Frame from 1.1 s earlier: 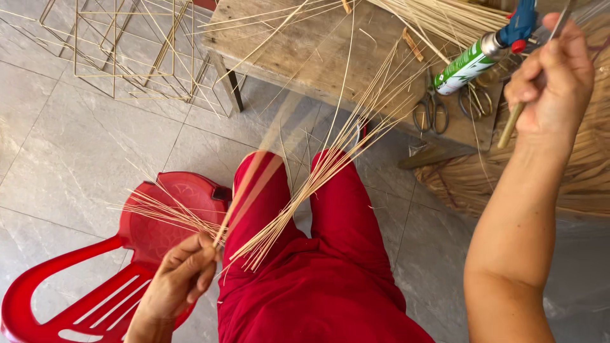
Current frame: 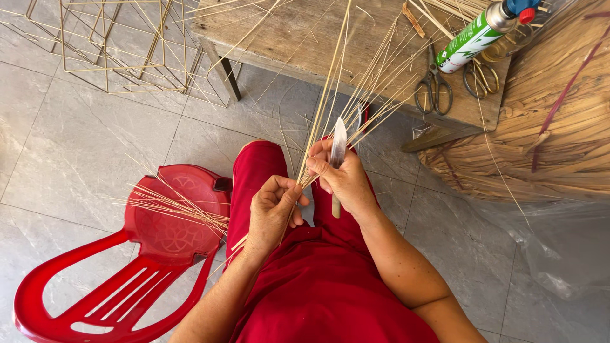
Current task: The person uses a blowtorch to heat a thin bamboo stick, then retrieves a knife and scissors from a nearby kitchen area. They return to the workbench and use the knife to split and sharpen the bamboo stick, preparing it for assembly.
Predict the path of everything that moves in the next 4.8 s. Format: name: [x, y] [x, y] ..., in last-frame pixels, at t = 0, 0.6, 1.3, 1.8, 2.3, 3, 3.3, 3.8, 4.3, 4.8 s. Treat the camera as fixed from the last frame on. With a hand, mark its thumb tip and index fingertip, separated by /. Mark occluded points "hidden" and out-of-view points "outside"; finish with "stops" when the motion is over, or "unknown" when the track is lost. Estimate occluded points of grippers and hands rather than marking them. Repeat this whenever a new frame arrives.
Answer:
knife with pale wooden handle: [337, 167] [359, 158] [414, 67] [328, 213] [334, 195] [311, 213] [310, 212] [310, 213] [309, 200] [315, 189]
long flat bamboo strip: [325, 95] [302, 90] [241, 110] [216, 135] [239, 169] [210, 203] [212, 202] [213, 202] [218, 195] [254, 161]
thin bamboo sliver: [334, 100] [357, 119] hidden hidden hidden hidden hidden hidden hidden hidden
left hand: [296, 187]/[297, 188] [286, 184]/[287, 184] [247, 196]/[250, 184] [252, 176]/[246, 167] [283, 206]/[293, 184] [286, 181]/[279, 164] [287, 180]/[280, 166] [288, 181]/[281, 166] [288, 170]/[278, 155] [274, 161]/[276, 149]
right hand: [310, 160]/[311, 156] [337, 148]/[337, 154] [398, 41]/[399, 35] [299, 220]/[297, 213] [309, 199]/[309, 207] [320, 203]/[296, 161] [317, 202]/[296, 163] [315, 201]/[298, 162] [313, 184]/[297, 150] [321, 175]/[304, 145]

